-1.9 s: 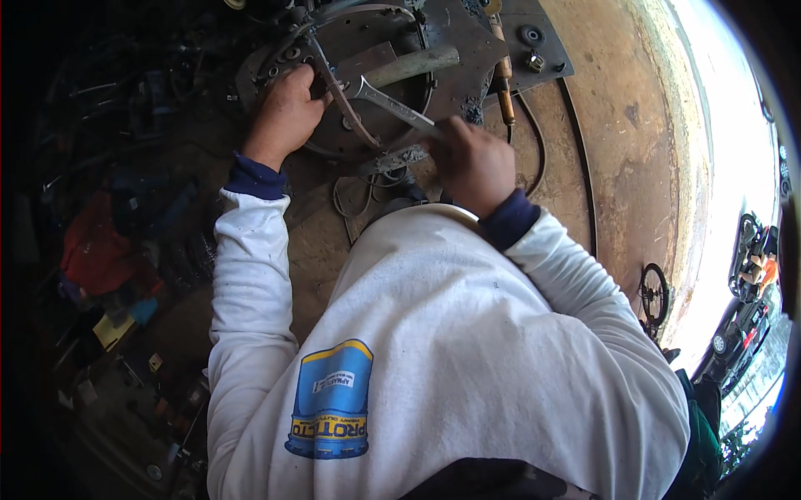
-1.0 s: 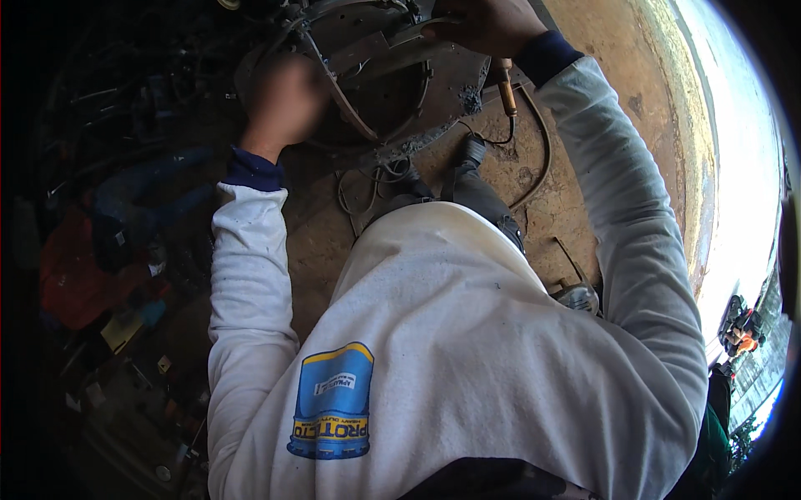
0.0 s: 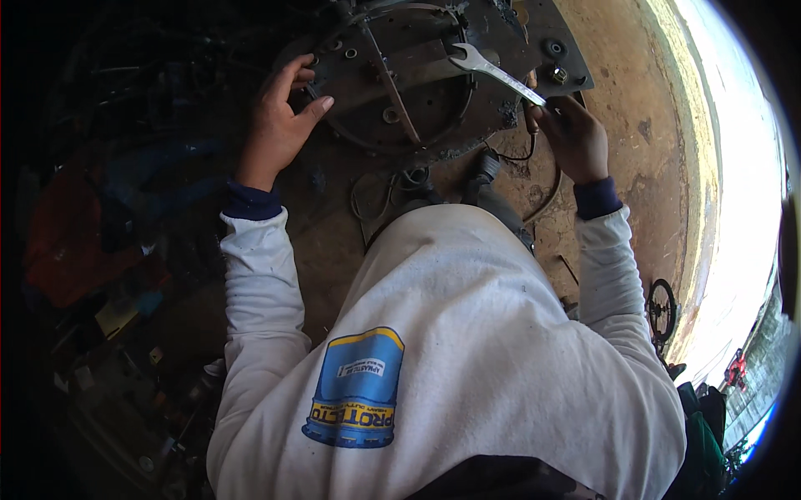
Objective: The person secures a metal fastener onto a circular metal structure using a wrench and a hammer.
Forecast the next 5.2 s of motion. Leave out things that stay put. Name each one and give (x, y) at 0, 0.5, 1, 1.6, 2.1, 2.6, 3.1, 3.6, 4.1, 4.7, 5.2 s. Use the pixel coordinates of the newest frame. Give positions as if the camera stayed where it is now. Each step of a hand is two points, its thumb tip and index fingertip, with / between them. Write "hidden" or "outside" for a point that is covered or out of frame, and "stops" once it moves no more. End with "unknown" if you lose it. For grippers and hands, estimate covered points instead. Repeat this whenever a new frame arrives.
silver open-end wrench: (507, 79) (564, 82) (559, 91) (553, 72) (517, 94) (541, 90) (537, 91) (474, 70) (441, 35) (455, 109) (470, 77)
left hand: (330, 97)/(315, 63) (305, 129)/(291, 118) (301, 133)/(298, 122) (292, 135)/(297, 123) (297, 129)/(297, 117) (306, 138)/(295, 126) (309, 136)/(285, 124) (384, 101)/(361, 69) (379, 88)/(367, 75) (388, 82)/(367, 75) (376, 85)/(363, 79)
right hand: (533, 109)/(544, 107) (566, 125)/(559, 126) (557, 126)/(548, 129) (559, 111)/(549, 114) (547, 110)/(553, 102) (561, 119)/(566, 116) (557, 114)/(559, 103) (507, 60)/(508, 51) (465, 24)/(467, 11) (477, 132)/(495, 120) (507, 89)/(519, 81)

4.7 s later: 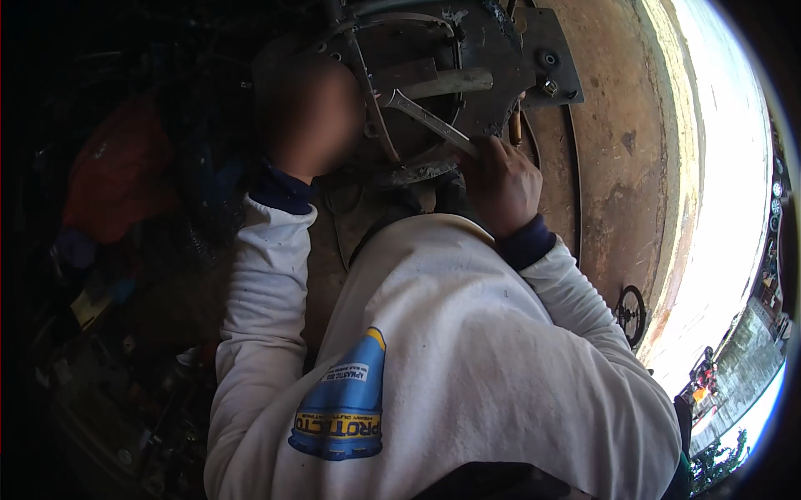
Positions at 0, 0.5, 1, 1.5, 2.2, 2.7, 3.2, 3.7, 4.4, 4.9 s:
silver open-end wrench: (436, 125) (455, 93) (433, 57) (439, 126) (444, 62) (439, 109) (460, 107) (432, 57) (430, 126) (444, 88)
left hand: (368, 93)/(347, 84) (356, 95)/(342, 88) (355, 100)/(343, 89) (373, 95)/(346, 92) (356, 101)/(344, 90) (365, 96)/(344, 89) (370, 95)/(347, 88) (359, 98)/(343, 86) (356, 95)/(348, 82) (345, 100)/(338, 87)
right hand: (457, 151)/(477, 139) (493, 110)/(506, 101) (458, 54)/(464, 38) (466, 154)/(483, 153) (467, 61)/(479, 46) (461, 124)/(481, 118) (489, 126)/(506, 120) (461, 54)/(468, 37) (456, 163)/(469, 158) (479, 95)/(493, 88)

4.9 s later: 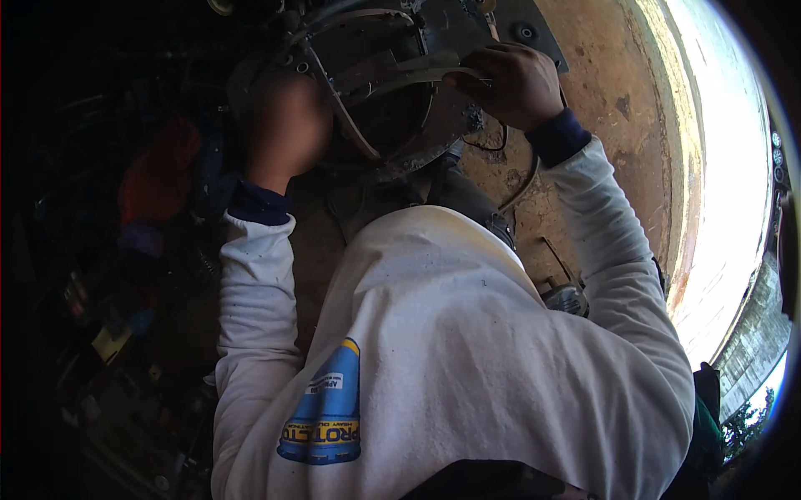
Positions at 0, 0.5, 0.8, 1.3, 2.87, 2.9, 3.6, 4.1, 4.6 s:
silver open-end wrench: (417, 77) (406, 75) (401, 125) (423, 80) (437, 108) (437, 106) (410, 59) (424, 118) (543, 86)
left hand: (322, 105)/(313, 94) (321, 104)/(310, 93) (330, 100)/(314, 91) (326, 98)/(311, 90) (330, 96)/(319, 87) (329, 97)/(317, 88) (325, 100)/(316, 86) (329, 99)/(318, 85) (259, 161)/(244, 148)
right hand: (452, 79)/(467, 70) (433, 58)/(447, 48) (430, 158)/(444, 154) (459, 91)/(474, 83) (463, 135)/(480, 135) (463, 129)/(480, 127) (434, 55)/(449, 44) (453, 149)/(465, 144) (512, 124)/(503, 114)

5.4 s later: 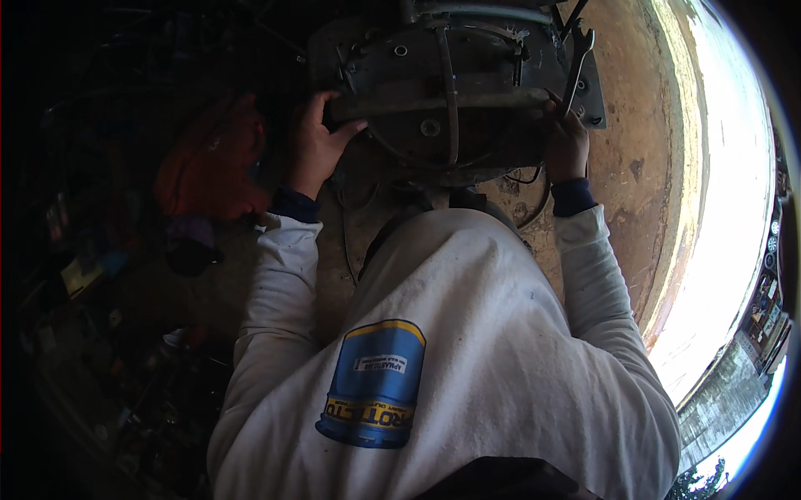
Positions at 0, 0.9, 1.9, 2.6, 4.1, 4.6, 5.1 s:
silver open-end wrench: (574, 75) (615, 109) (347, 179) (309, 57) (342, 40) stops
left hand: (359, 121)/(339, 98) (340, 124)/(330, 96) (390, 191)/(393, 176) (325, 38)/(322, 30) (366, 219)/(363, 214) (367, 224)/(360, 216) (383, 246)/(379, 239)
right hand: (545, 104)/(543, 95) (586, 121)/(579, 111) (396, 211)/(390, 187) (483, 215)/(489, 194) (551, 152)/(551, 147) (495, 0)/outside (461, 12)/(460, 6)

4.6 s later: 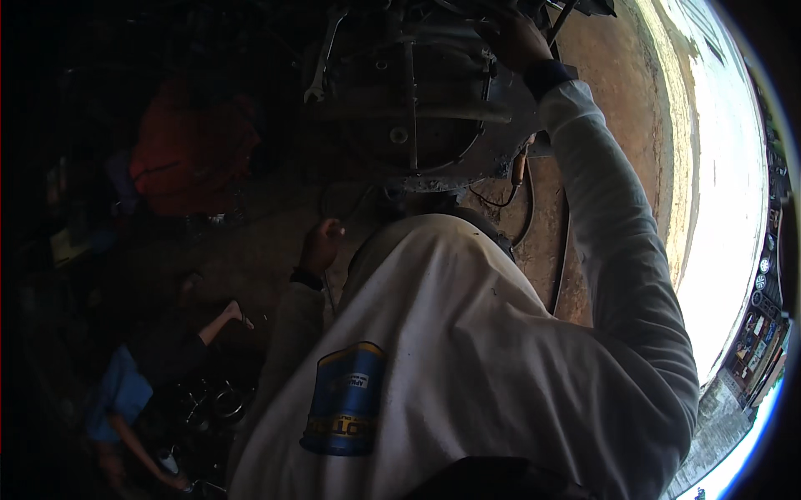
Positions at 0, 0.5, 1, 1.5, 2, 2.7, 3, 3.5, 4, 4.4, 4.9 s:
metal-handled hammer: (444, 12) (437, 29) (507, 18) (513, 144) (583, 128) (538, 138) (530, 144) (546, 140) (391, 117) (324, 107) (331, 123)
left hand: (343, 230)/(338, 223) (356, 254)/(353, 247) (340, 188)/(338, 180) (344, 110)/(327, 92) (350, 114)/(330, 95) (347, 115)/(324, 88) (350, 114)/(328, 87) (357, 101)/(343, 75) (339, 94)/(346, 81) (322, 101)/(321, 85) (317, 102)/(319, 87)
right hand: (480, 25)/(486, 15) (452, 36)/(453, 31) (506, 47)/(510, 36) (503, 181)/(519, 180) (545, 171)/(559, 162) (527, 172)/(531, 175) (516, 177)/(524, 175) (534, 176)/(528, 181) (417, 170)/(431, 162) (376, 151)/(393, 142) (382, 165)/(393, 159)

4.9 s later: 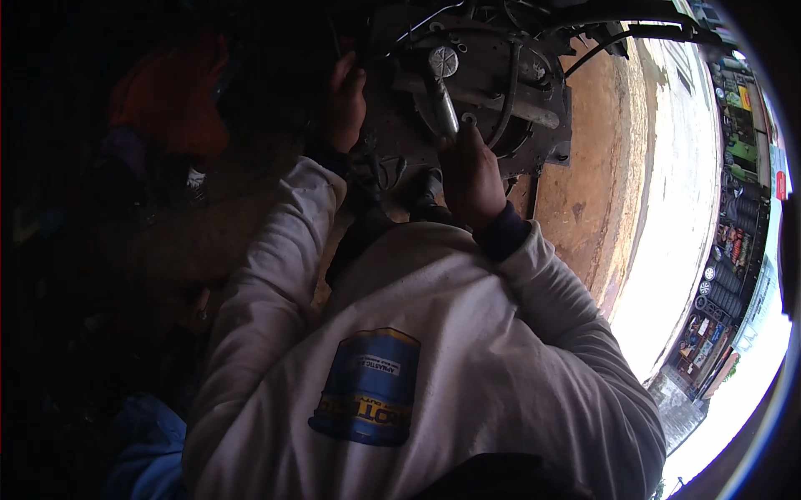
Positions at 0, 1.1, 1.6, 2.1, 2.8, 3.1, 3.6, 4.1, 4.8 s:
metal-handled hammer: (442, 91) (514, 145) (566, 135) (564, 147) (547, 147) (562, 118) (546, 111) (548, 102) (548, 110)
left hand: (358, 69)/(358, 55) (399, 80)/(390, 58) (390, 84)/(382, 65) (382, 86)/(375, 68) (379, 89)/(374, 71) (375, 81)/(368, 62) (365, 81)/(356, 67) (362, 82)/(348, 64) (372, 79)/(370, 65)
right hand: (442, 148)/(451, 144) (502, 180)/(501, 179) (554, 167)/(556, 173) (548, 176)/(547, 181) (535, 176)/(538, 184) (552, 149)/(557, 146) (543, 141)/(552, 130) (525, 126)/(531, 103) (541, 141)/(553, 137)

